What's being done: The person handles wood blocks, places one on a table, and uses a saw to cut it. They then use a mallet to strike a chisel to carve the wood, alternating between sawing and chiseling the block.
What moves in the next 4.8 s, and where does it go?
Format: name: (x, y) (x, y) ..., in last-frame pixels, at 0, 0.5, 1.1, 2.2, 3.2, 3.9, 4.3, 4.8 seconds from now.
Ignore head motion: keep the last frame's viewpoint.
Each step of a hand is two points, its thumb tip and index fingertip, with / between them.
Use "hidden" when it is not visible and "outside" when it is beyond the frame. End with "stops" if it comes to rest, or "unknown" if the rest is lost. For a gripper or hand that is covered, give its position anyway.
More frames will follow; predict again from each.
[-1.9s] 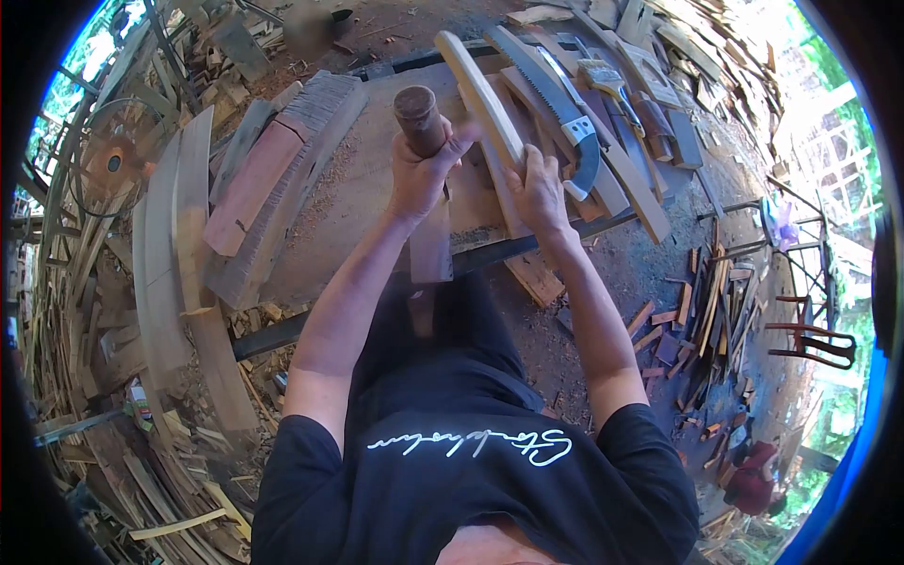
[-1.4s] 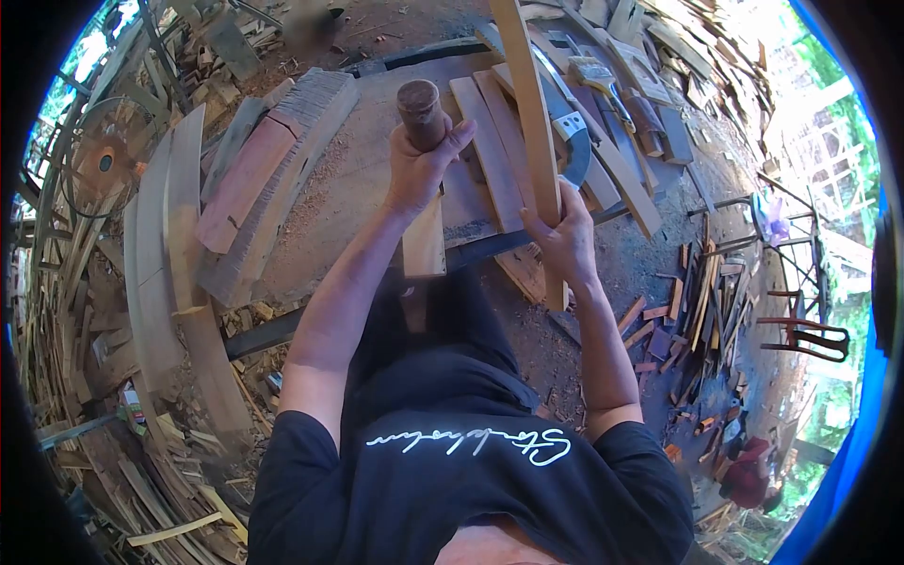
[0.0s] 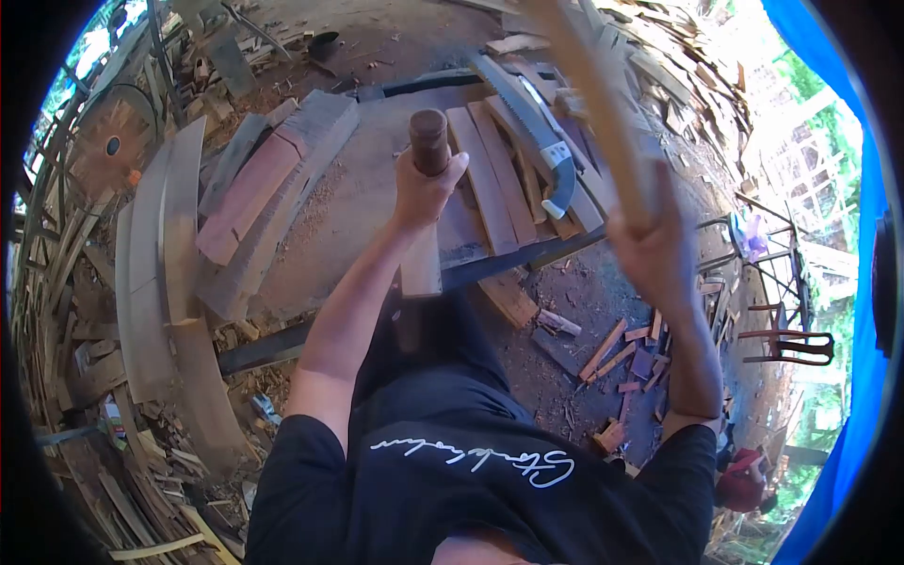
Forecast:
wooden-handled chisel: (431, 153) (432, 156) (427, 162) (401, 173) (407, 199) (432, 159) (440, 164) (441, 159)
long pale wooden striking stick: (619, 148) (695, 163) (514, 135) (510, 210) (458, 243) (537, 232) stops
left hand: (463, 156)/(448, 164) (461, 159)/(449, 168) (458, 162)/(444, 166) (443, 154)/(425, 159) (418, 213)/(408, 195) (471, 147)/(454, 160) (478, 159)/(461, 167) (478, 156)/(463, 164)
right hand: (617, 222)/(629, 174) (625, 194)/(649, 155) (583, 200)/(574, 166) (509, 259)/(528, 237) (450, 295)/(446, 265) (514, 298)/(522, 282) stops

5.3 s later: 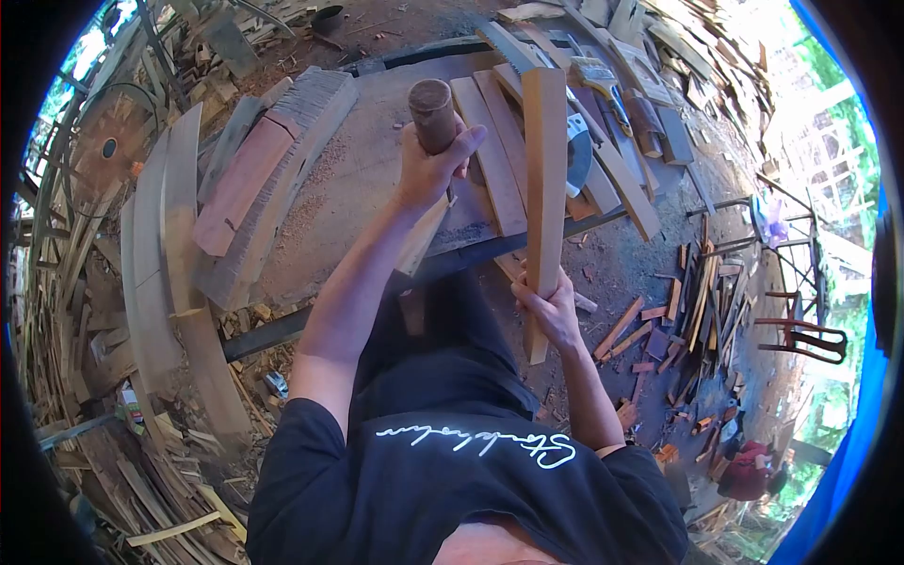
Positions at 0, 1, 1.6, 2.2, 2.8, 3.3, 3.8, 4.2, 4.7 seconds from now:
wooden-handled chisel: (436, 133) (452, 132) (440, 133) (427, 135) (401, 265) (404, 190) (424, 186) (503, 215) (550, 243)
long pale wooden striking stick: (547, 212) (575, 163) (804, 160) (553, 186) (507, 199) (533, 220) (550, 226) (597, 219) (652, 254)
short yellowish wood block: (421, 240) (421, 240) (421, 240) (421, 240) (413, 228) (423, 218) (429, 220) (420, 195) (420, 195)
right hand: (517, 287)/(526, 266) (558, 236)/(572, 209) (723, 167)/(736, 108) (536, 247)/(556, 218) (501, 239)/(529, 214) (524, 269)/(548, 240) (537, 282)/(561, 252) (560, 288)/(584, 250) (602, 298)/(622, 268)

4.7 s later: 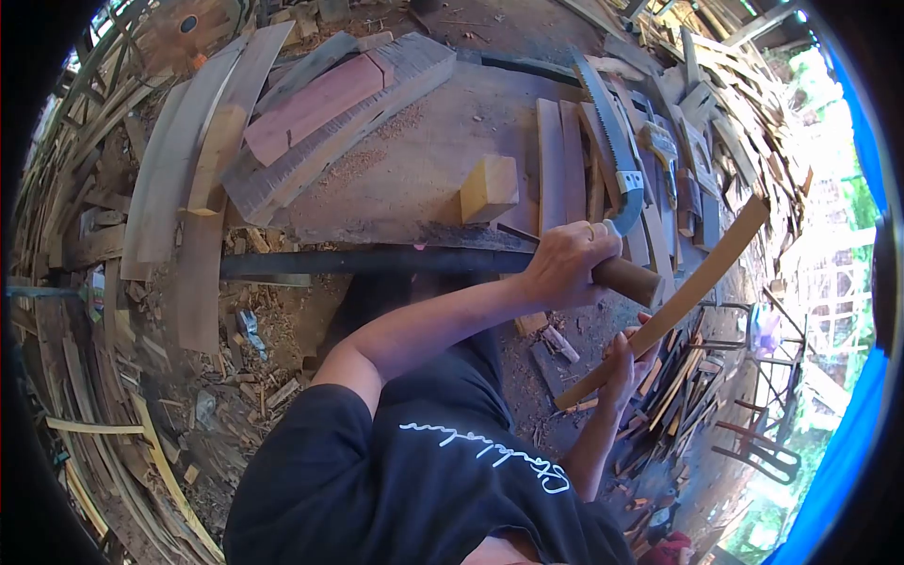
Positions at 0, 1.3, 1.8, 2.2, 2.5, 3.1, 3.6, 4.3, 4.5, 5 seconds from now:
wooden-handled chisel: (599, 268) (582, 251) (571, 227) (574, 216) (575, 209) (556, 188) (571, 243) (560, 231) (557, 222) (554, 200)
long pale wooden striking stick: (674, 311) (676, 286) (662, 283) (678, 269) (709, 264) (797, 351) (714, 284) (698, 285) (699, 271) (766, 307)
left hand: (609, 279)/(610, 253) (597, 273)/(600, 236) (585, 236)/(578, 215) (589, 222)/(579, 204) (599, 217)/(586, 192) (581, 189)/(563, 165) (586, 250)/(582, 223) (581, 235)/(575, 215) (579, 224)/(569, 205) (576, 204)/(562, 184)
right hand: (619, 336)/(643, 316) (621, 321)/(646, 301) (639, 353)/(668, 323) (658, 343)/(685, 304) (680, 349)/(718, 305) (767, 324)/(799, 284) (649, 328)/(681, 306) (633, 329)/(662, 309) (642, 324)/(673, 303) (686, 339)/(725, 292)

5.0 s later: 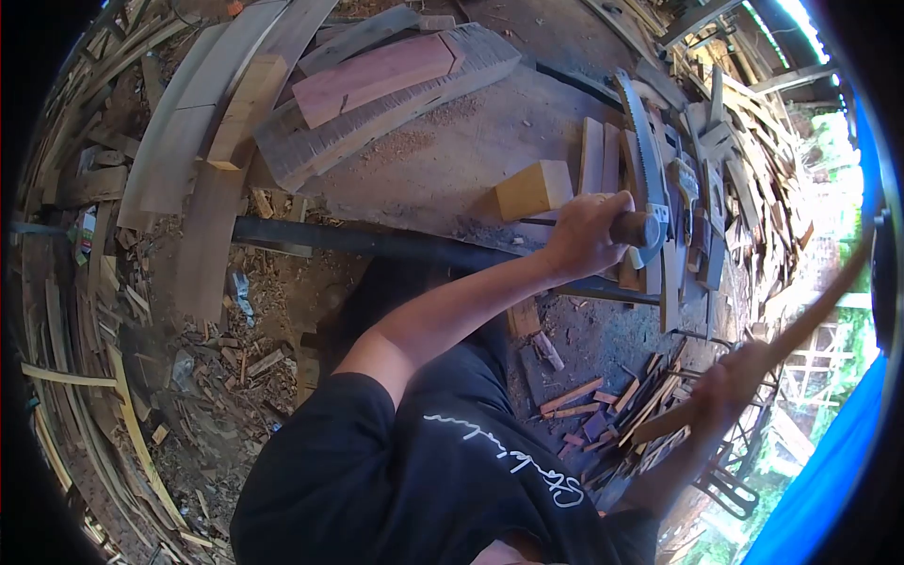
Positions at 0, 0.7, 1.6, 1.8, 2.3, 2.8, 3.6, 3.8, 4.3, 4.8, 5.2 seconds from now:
wooden-handled chisel: (610, 227) (611, 209) (619, 268) (621, 274) (604, 245) (605, 226) (604, 206) (606, 206) (607, 201) (606, 203) (618, 214)
long pale wooden striking stick: (770, 356) (743, 351) (687, 320) (688, 320) (700, 319) (662, 302) (720, 328) (654, 296) (722, 325) (735, 324) (677, 301)
left hand: (627, 235)/(622, 215) (626, 215)/(619, 195) (634, 276)/(634, 255) (633, 282)/(636, 261) (622, 253)/(621, 235) (620, 230)/(617, 210) (621, 210)/(613, 192) (622, 211)/(614, 192) (620, 204)/(613, 186) (620, 206)/(614, 184) (629, 221)/(625, 204)
right hand: (703, 371)/(738, 337) (712, 365)/(741, 331) (649, 364)/(671, 346) (643, 366)/(664, 350) (653, 362)/(680, 340) (644, 359)/(675, 324) (672, 361)/(705, 328) (641, 360)/(679, 325) (680, 354)/(710, 317) (660, 347)/(687, 314) (642, 353)/(661, 326)

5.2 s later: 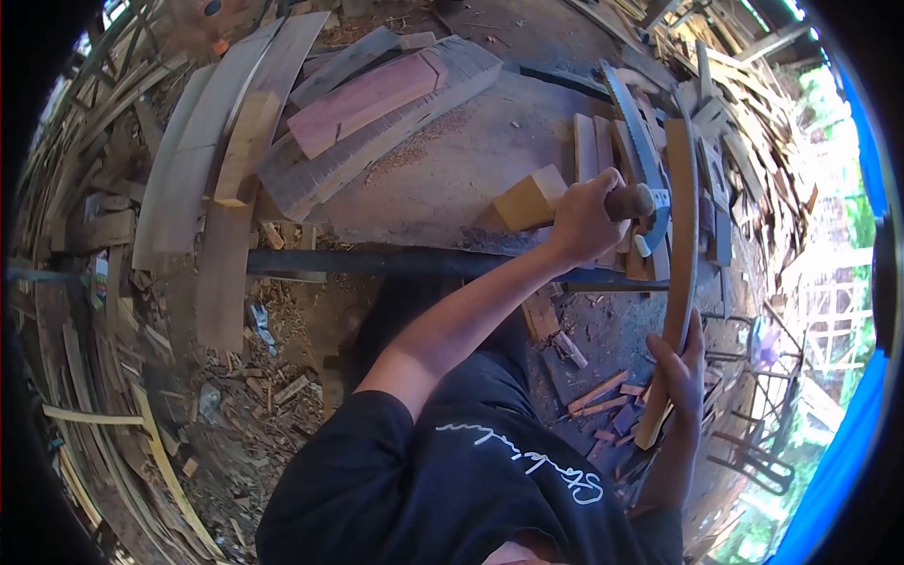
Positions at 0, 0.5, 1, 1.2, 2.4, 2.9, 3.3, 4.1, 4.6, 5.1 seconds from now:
wooden-handled chisel: (613, 205) (607, 264) (593, 218) (589, 222) (574, 208) (491, 110) (532, 176) (576, 290) (618, 316) (621, 300)
long pale wooden striking stick: (682, 282) (628, 307) (605, 321) (614, 317) (621, 316) (526, 319) (573, 313) (622, 309) (659, 321) (649, 309)
short yellowish wood block: (531, 199) (531, 199) (531, 199) (531, 199) (551, 231) (486, 114) (539, 183) (551, 213) stops
left hand: (625, 211)/(618, 194) (629, 265)/(621, 253) (618, 220)/(604, 214) (613, 221)/(601, 215) (592, 239)/(595, 201) (521, 138)/(511, 102) (561, 210)/(547, 173) (607, 288)/(601, 276) (636, 326)/(641, 308) (633, 312)/(645, 289)
right hand: (653, 339)/(670, 309) (612, 354)/(626, 332) (591, 362)/(602, 345) (596, 359)/(607, 343) (603, 343)/(610, 332) (525, 359)/(546, 345) (561, 349)/(580, 341) (594, 345)/(610, 337) (622, 349)/(635, 338) (611, 345)/(627, 329)

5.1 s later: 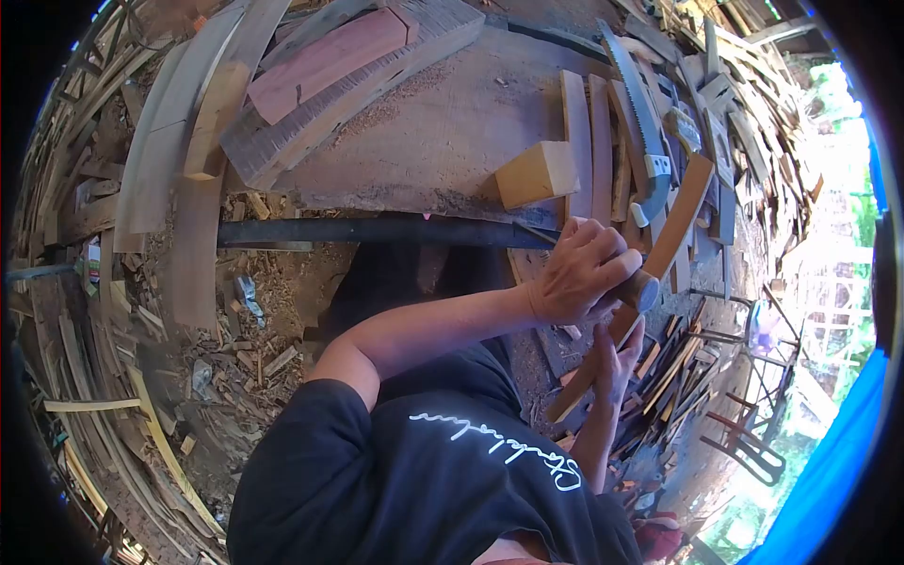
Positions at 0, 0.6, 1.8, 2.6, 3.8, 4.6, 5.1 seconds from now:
wooden-handled chisel: (610, 275) (594, 260) (592, 226) (474, 111) (523, 187) (600, 304) (616, 324)
long pale wooden striking stick: (644, 287) (638, 280) (663, 279) (616, 273) (588, 274) (601, 280) (628, 287)
short yellowish wood block: (537, 175) (537, 175) (537, 175) (537, 175) (533, 165) (520, 183) (520, 183)
left hand: (625, 290)/(639, 264) (631, 263)/(623, 236) (604, 231)/(604, 205) (510, 113)/(490, 116) (539, 198)/(539, 155) (603, 330)/(630, 296) (626, 331)/(638, 315)
right hand: (599, 325)/(619, 308) (590, 326)/(612, 306) (610, 362)/(634, 331) (594, 306)/(609, 298) (568, 315)/(583, 300) (571, 331)/(586, 312) (585, 345)/(602, 323)

